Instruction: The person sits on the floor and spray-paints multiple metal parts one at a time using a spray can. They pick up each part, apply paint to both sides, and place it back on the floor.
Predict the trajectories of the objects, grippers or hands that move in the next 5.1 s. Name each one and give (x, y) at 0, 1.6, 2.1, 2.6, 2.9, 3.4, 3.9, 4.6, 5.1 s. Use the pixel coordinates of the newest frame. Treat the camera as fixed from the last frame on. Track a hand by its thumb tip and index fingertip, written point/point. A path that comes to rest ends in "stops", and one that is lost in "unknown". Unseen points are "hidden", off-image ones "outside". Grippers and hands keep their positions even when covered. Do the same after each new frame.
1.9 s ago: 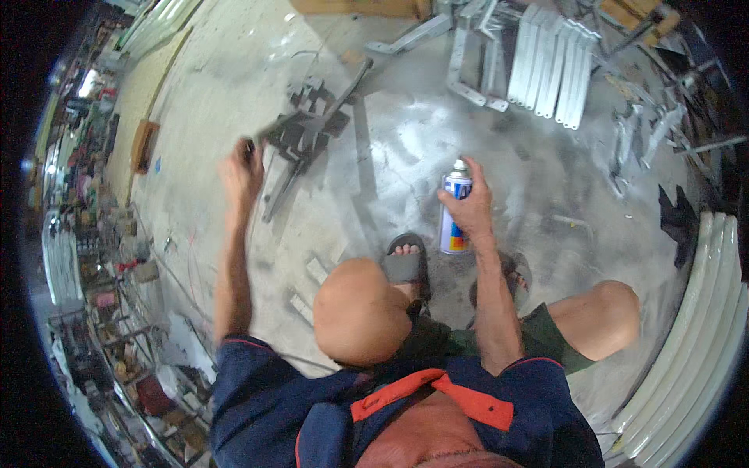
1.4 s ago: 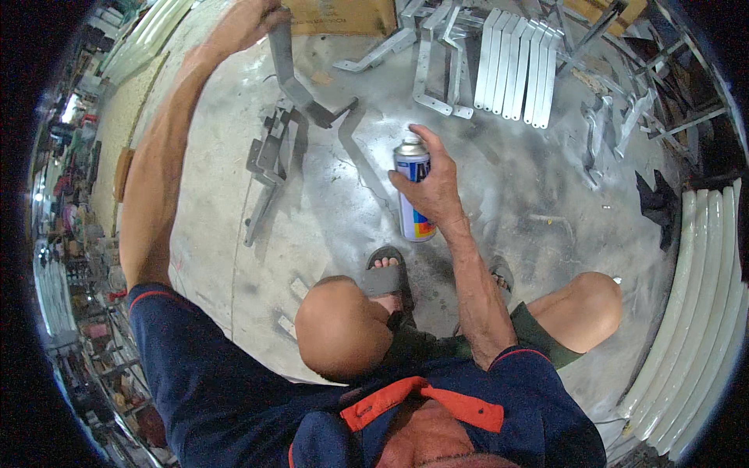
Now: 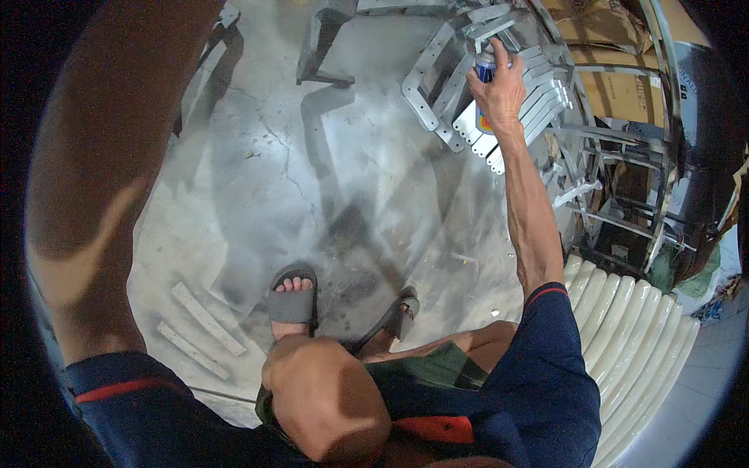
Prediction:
spray paint can: (487, 88) (529, 59) (464, 150) (378, 235) (382, 246) (381, 256) (368, 267) (468, 198) (535, 177)
bent metal bracket with plate: hidden outside (332, 21) (328, 31) (344, 18) (344, 41) (339, 34) (332, 22) (355, 13)
right hand: (471, 72)/(493, 40) (530, 34)/(569, 27) (468, 125)/(505, 118) (376, 211)/(415, 185) (381, 223)/(417, 195) (374, 237)/(405, 204) (356, 256)/(380, 219) (440, 148)/(562, 103) (528, 109)/(642, 94)

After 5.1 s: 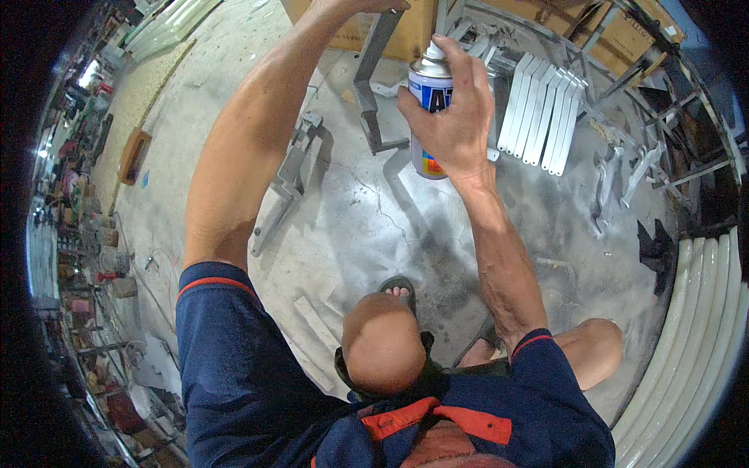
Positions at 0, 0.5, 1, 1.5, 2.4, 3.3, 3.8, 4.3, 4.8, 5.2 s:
spray paint can: (432, 115) (416, 147) (417, 159) (415, 181) (414, 158) (414, 197) (430, 198) (423, 174) (439, 122) (437, 133)
bent metal bracket with plate: (365, 98) (363, 99) (367, 98) (368, 98) (366, 109) (362, 104) (360, 101) (358, 92) (364, 82) (364, 81)
left hand: (400, 7)/(384, 1) (394, 10)/(381, 1) (403, 9)/(389, 0) (405, 8)/outside (402, 1)/outside outside outside (388, 0)/outside (381, 0)/(376, 1) (379, 4)/(374, 3)
right hand: (406, 93)/(434, 41) (395, 139)/(411, 88) (395, 147)/(409, 94) (396, 168)/(405, 122) (396, 149)/(412, 106) (398, 188)/(402, 155) (417, 188)/(423, 156) (408, 165)/(418, 130) (418, 110)/(441, 66) (417, 120)/(436, 77)

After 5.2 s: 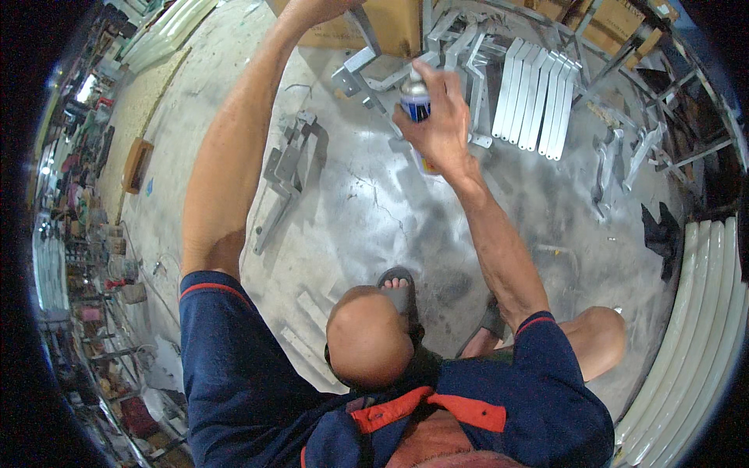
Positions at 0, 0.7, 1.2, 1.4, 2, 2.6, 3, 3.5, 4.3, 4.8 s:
spray paint can: (420, 122) (419, 123) (427, 90) (439, 107) (447, 108) (455, 144) (425, 136) (415, 128) (419, 127) (437, 170)
bent metal bracket with plate: (349, 77) (352, 74) (379, 59) (392, 57) (406, 56) (410, 70) (376, 67) (363, 70) (373, 71) (379, 72)
left hand: (356, 1)/outside outside (333, 6)/(328, 4) (339, 5)/outside (351, 4)/outside (314, 6)/outside (263, 26)/(269, 20) (248, 39)/(253, 31) (252, 45)/(257, 36) (257, 43)/(265, 34)
right hand: (400, 110)/(414, 66) (399, 112)/(419, 70) (408, 83)/(411, 34) (417, 98)/(419, 49) (437, 105)/(444, 59) (437, 134)/(451, 92) (408, 137)/(419, 99) (401, 134)/(414, 98) (410, 135)/(420, 97) (426, 166)/(435, 134)

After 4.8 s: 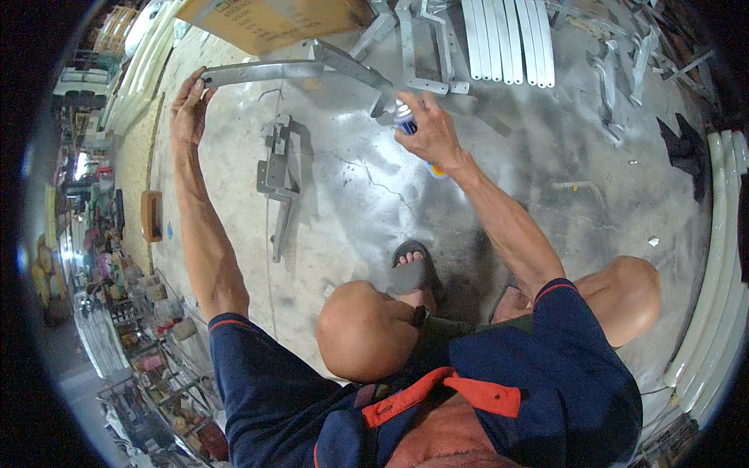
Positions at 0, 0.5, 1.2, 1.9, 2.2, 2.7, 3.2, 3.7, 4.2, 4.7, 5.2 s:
spray paint can: (414, 135) (412, 174) (428, 110) (392, 95) (349, 88) (356, 143) (341, 134) (387, 157) (396, 175) (431, 189) (423, 155)
bent metal bracket with plate: (326, 56) (321, 59) (319, 60) (344, 61) (346, 88) (334, 108) (330, 103) (343, 88) (355, 73) stops
left hand: (197, 82)/(203, 69) (192, 95)/(197, 81) (198, 83)/(201, 75) (218, 59)/(223, 51) (239, 39)/(246, 26) (249, 35)/(259, 18) (255, 24)/(264, 13) (257, 14)/(263, 5) (257, 6)/outside (250, 7)/outside (239, 15)/(242, 7)
right hand: (402, 133)/(400, 99) (395, 169)/(398, 133) (405, 98)/(413, 54) (369, 91)/(347, 34) (320, 87)/(288, 25) (338, 146)/(306, 99) (323, 132)/(293, 78) (368, 153)/(352, 106) (378, 172)/(367, 128) (413, 173)/(409, 135) (404, 147)/(404, 105)

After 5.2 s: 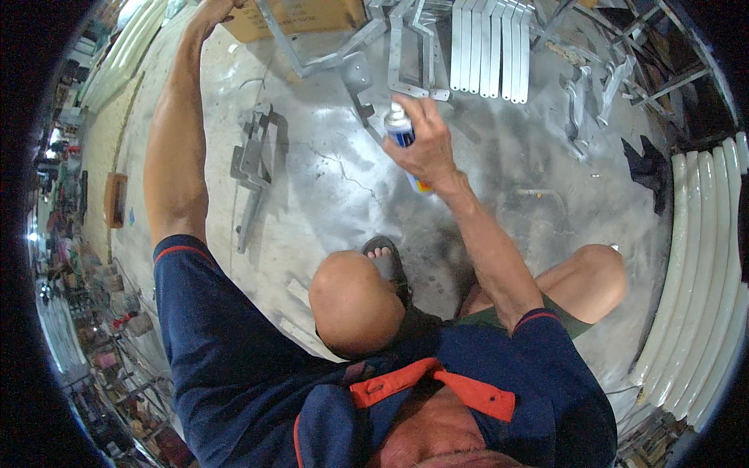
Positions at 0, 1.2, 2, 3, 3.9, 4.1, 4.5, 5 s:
spray paint can: (407, 146) (396, 173) (396, 150) (397, 178) (350, 175) (354, 169) (364, 171) (372, 174)
bent metal bracket with plate: (349, 67) (293, 85) (274, 78) (281, 84) (248, 116) (248, 117) (243, 118) (252, 114)
left hand: outside (201, 21)/(205, 15) (182, 44)/(184, 38) (211, 26)/(212, 20) (177, 62)/(177, 67) stops
right hand: (389, 138)/(397, 98) (378, 168)/(393, 137) (383, 140)/(407, 115) (386, 161)/(409, 135) (332, 186)/(352, 148) (337, 177)/(358, 142) (352, 166)/(372, 140) (362, 155)/(382, 138)

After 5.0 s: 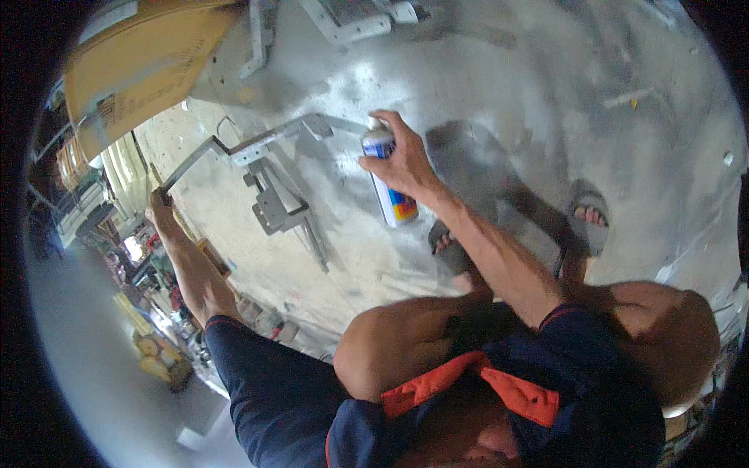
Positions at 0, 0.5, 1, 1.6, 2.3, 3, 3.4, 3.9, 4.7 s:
spray paint can: (389, 173) (440, 176) (474, 165) (447, 200) (442, 212) (416, 245) (387, 273) (252, 327) (283, 264)
bent metal bracket with plate: (247, 150) (233, 98) (276, 28) stops
bent metal bracket with plate: (270, 212) (270, 212) (270, 212) (286, 182) (263, 218) (250, 327) (264, 300) (250, 273) (245, 286)
left hand: (155, 186)/(158, 190) (134, 78)/(127, 97) (183, 118)/(174, 123) (322, 246)/(324, 247) (241, 275)/(235, 282) (168, 316)/(159, 321) (180, 246)/(165, 244) (156, 189)/(143, 190) (153, 207)/(143, 196)
right hand: (362, 158)/(373, 115) (426, 151)/(452, 111) (459, 139)/(484, 93) (416, 181)/(431, 127) (417, 196)/(431, 142) (388, 236)/(389, 179) (360, 267)/(333, 226) (235, 312)/(171, 329) (274, 260)/(215, 258)

